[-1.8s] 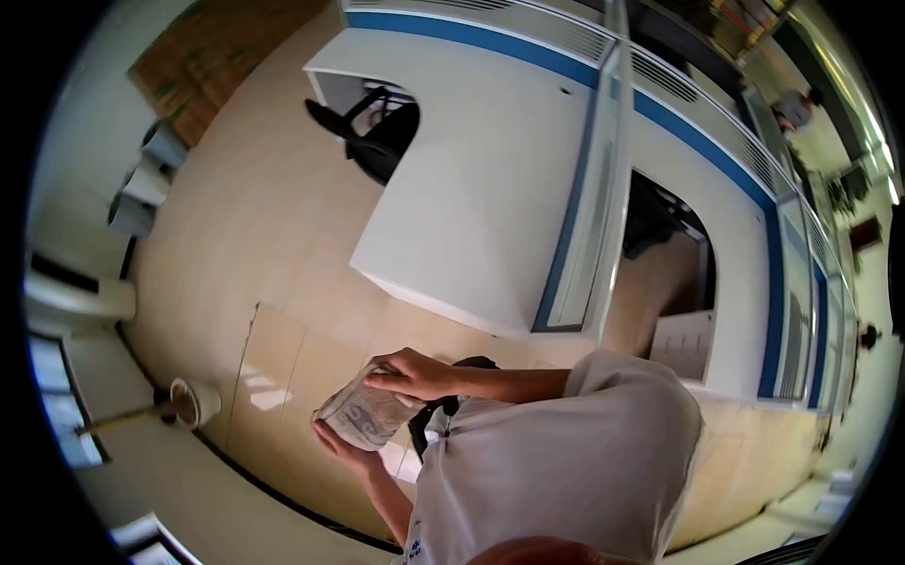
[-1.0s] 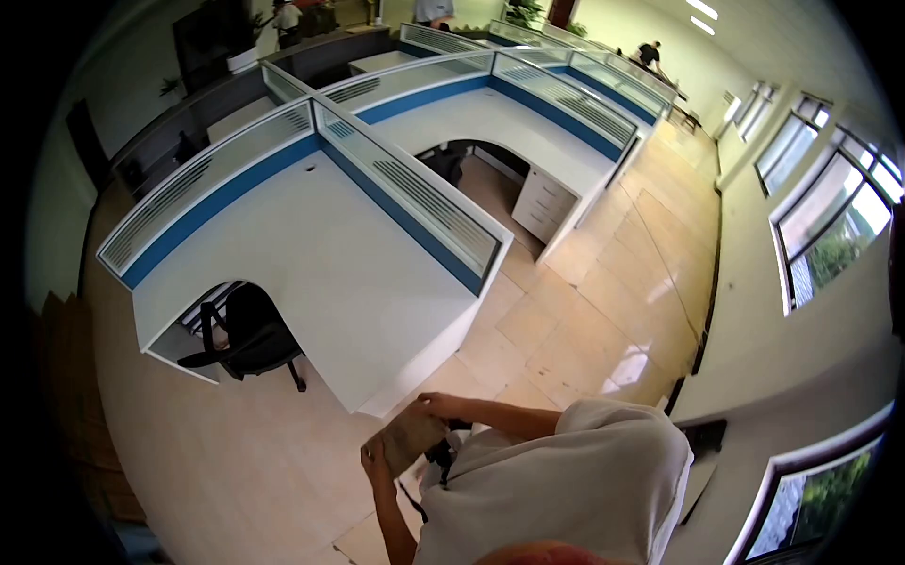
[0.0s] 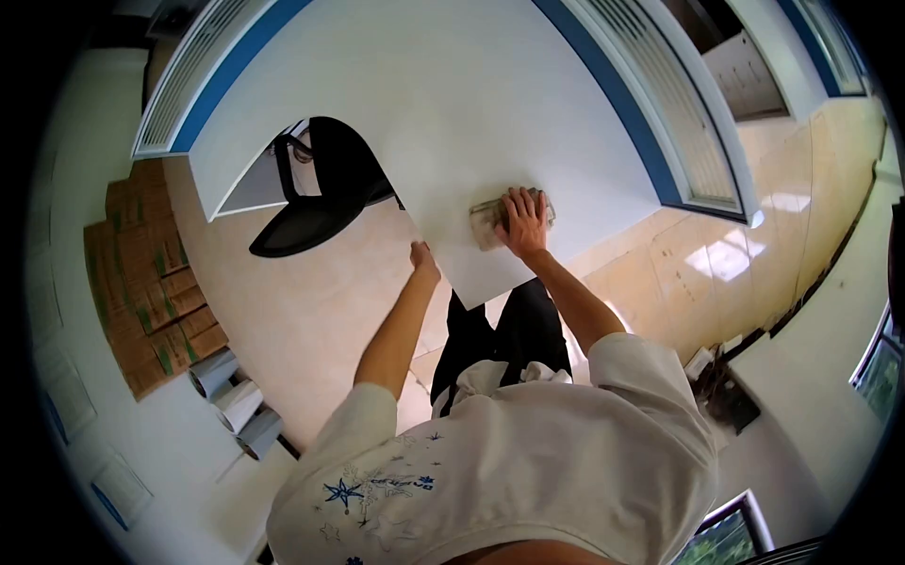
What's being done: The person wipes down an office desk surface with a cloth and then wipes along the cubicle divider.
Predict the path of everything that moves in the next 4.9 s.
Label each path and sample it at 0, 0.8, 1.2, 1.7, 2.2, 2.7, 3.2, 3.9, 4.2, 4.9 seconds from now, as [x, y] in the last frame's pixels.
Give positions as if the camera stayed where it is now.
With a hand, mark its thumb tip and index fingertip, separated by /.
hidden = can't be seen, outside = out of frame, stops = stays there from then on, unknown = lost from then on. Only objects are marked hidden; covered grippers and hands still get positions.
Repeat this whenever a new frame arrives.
folded grey-beige cloth: [506, 219] [514, 85] [512, 87] [516, 191] [529, 148] [523, 66] [576, 111] [493, 137] [488, 107] [440, 229]
left hand: [413, 239]/[426, 239] [396, 206]/[416, 212] [395, 204]/[416, 207] [399, 207]/[414, 211] [396, 207]/[415, 213] [396, 208]/[416, 212] [396, 204]/[415, 212] [397, 207]/[417, 212] [397, 207]/[416, 212] [383, 214]/[413, 209]
right hand: [500, 224]/[507, 197] [510, 78]/[522, 71] [500, 85]/[504, 74] [492, 201]/[509, 179] [521, 169]/[515, 146] [508, 71]/[511, 56] [560, 109]/[577, 99] [477, 143]/[491, 133] [472, 110]/[483, 99] [415, 240]/[426, 215]

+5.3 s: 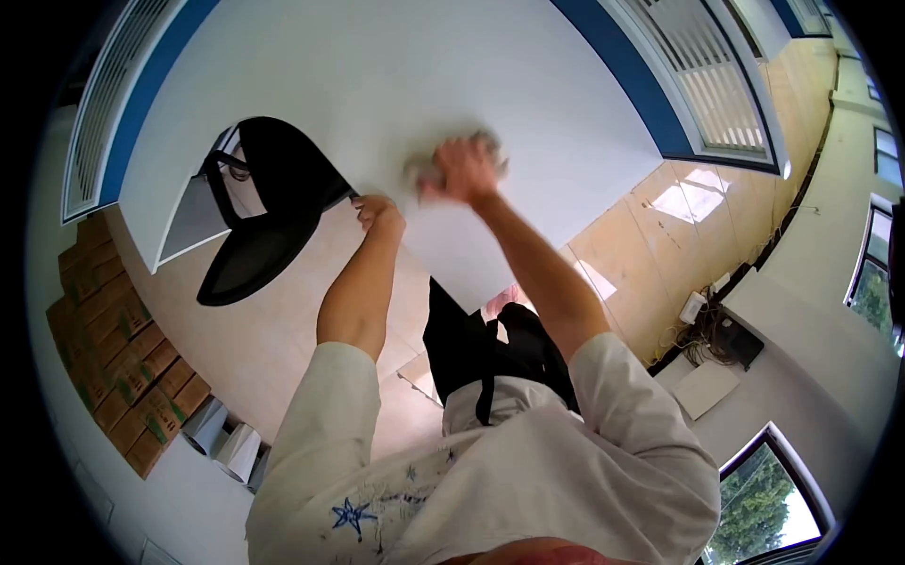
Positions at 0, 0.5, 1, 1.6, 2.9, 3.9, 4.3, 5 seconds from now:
folded grey-beige cloth: [455, 164] [478, 202] [617, 144] [502, 241] [635, 139] [423, 141] [351, 123] [403, 178]
left hand: [353, 200]/[368, 210] [351, 207]/[369, 213] [355, 207]/[374, 212] [355, 207]/[375, 210] [361, 205]/[382, 206] [361, 203]/[383, 206] [366, 202]/[392, 209] [398, 195]/[386, 189]
right hand: [424, 183]/[445, 158] [448, 214]/[469, 183] [608, 133]/[630, 138] [487, 246]/[504, 228] [632, 131]/[647, 137] [408, 155]/[416, 128] [334, 140]/[339, 113] [394, 193]/[394, 167]

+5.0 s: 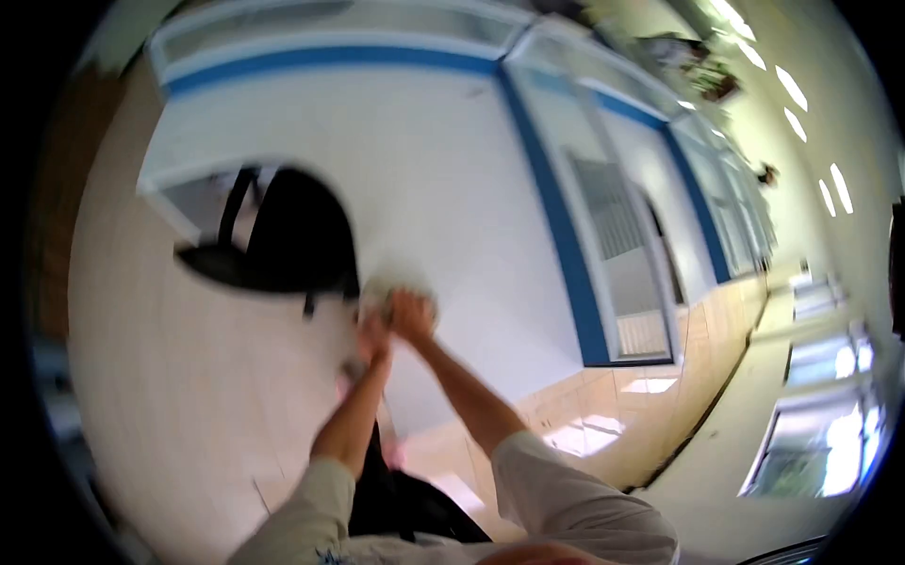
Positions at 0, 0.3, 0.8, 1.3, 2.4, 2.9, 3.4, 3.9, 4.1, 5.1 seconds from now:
folded grey-beige cloth: [399, 302] [414, 360] [443, 350] [459, 287] [458, 216] [461, 195] [463, 143] [466, 141] [460, 165] [403, 199]
left hand: [376, 316]/[369, 307] [389, 355]/[363, 343] [441, 346]/[439, 333] [458, 285]/[454, 272] [453, 211]/[450, 200] [457, 190]/[455, 179] [467, 124]/[463, 119] [464, 135]/[459, 132] [458, 159]/[453, 153] [355, 346]/[365, 364]
right hand: [386, 309]/[396, 291] [404, 371]/[416, 345] [443, 353]/[452, 348] [459, 292]/[466, 286] [463, 213]/[466, 211] [465, 191]/[470, 188] [469, 126]/[473, 128] [469, 137]/[472, 140] [463, 163]/[467, 163] [383, 201]/[403, 188]

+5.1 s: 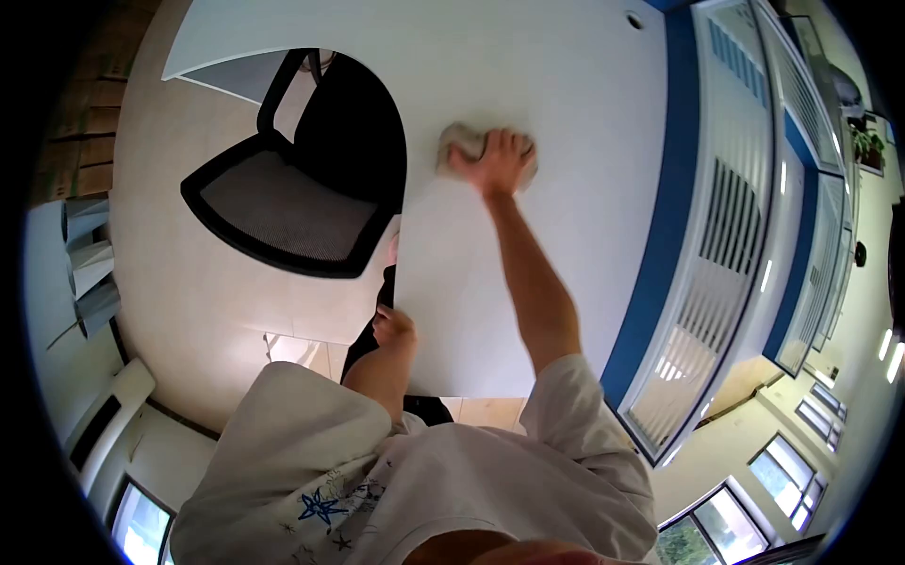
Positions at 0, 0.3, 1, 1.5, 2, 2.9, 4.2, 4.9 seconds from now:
folded grey-beige cloth: [484, 155] [504, 70] [467, 312] [529, 353] [629, 158] [539, 331] [591, 179] [573, 205]
left hand: [377, 302]/[385, 313] [372, 309]/[381, 323] [381, 295]/[389, 304] [500, 257]/[517, 225] [503, 265]/[515, 228] [506, 248]/[526, 229] [491, 243]/[505, 222] [491, 244]/[508, 224]
right hand: [455, 150]/[488, 140] [479, 56]/[514, 54] [439, 305]/[467, 298] [516, 342]/[532, 343] [627, 136]/[639, 149] [531, 319]/[551, 318] [589, 161]/[607, 170] [561, 193]/[578, 196]

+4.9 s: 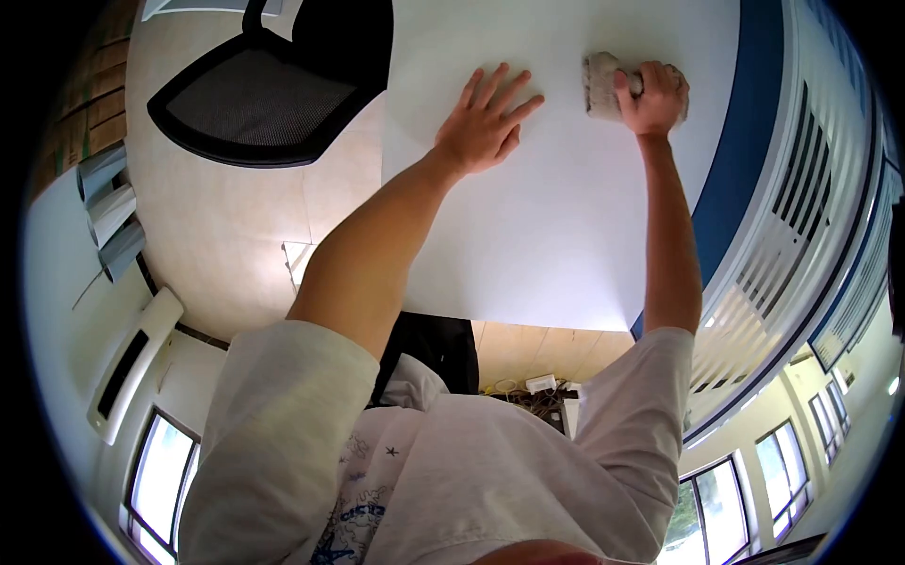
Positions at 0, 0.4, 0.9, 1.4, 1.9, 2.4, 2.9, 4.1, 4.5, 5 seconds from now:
folded grey-beige cloth: [631, 89] [656, 40] [667, 26] [598, 80] [603, 101] [633, 32] [637, 35] [606, 1] outside outside
left hand: [515, 126]/[540, 100] [510, 130]/[530, 100] [509, 133]/[526, 101] [506, 123]/[527, 95] [523, 127]/[542, 100] [516, 134]/[534, 104] [519, 130]/[538, 101] [534, 139]/[548, 98] [531, 141]/[542, 98] [524, 138]/[546, 97]
right hand: [614, 70]/[637, 79] [647, 22]/[664, 29] [659, 4]/[681, 15] [585, 63]/[623, 72] [590, 83]/[620, 93] [626, 8]/[653, 21] [623, 6]/[655, 16] outside outside outside

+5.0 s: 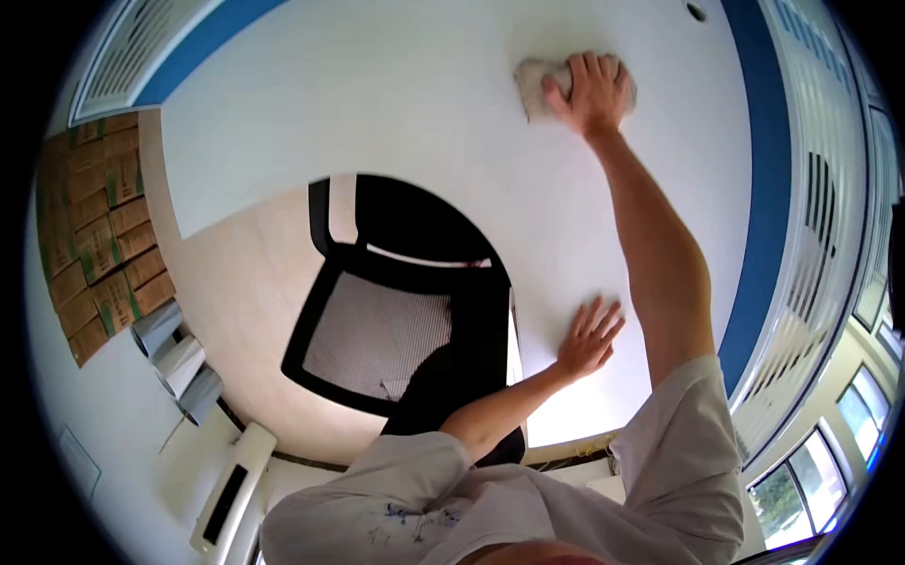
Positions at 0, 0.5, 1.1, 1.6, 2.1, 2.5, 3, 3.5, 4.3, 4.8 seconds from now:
folded grey-beige cloth: [571, 89] [585, 86] [593, 85] [590, 88] [591, 88] [591, 87] [583, 84] [580, 28] [622, 2] outside
black mesh office chair: [403, 294] [419, 299] [408, 293] [410, 289] [406, 274] stops
left hand: [611, 345]/[623, 317] [342, 222]/[336, 207] [313, 200]/[305, 189] [307, 215]/[300, 200] [266, 195]/[283, 188] [292, 212]/[294, 213] [317, 207]/[305, 212] [268, 192]/[298, 194] [268, 193]/[300, 192] [264, 184]/[306, 179]
right hand: [546, 79]/[572, 64] [562, 76]/[586, 62] [574, 75]/[597, 61] [572, 78]/[595, 65] [572, 78]/[594, 65] [571, 80]/[594, 66] [563, 72]/[591, 65] [562, 19]/[590, 18] outside outside

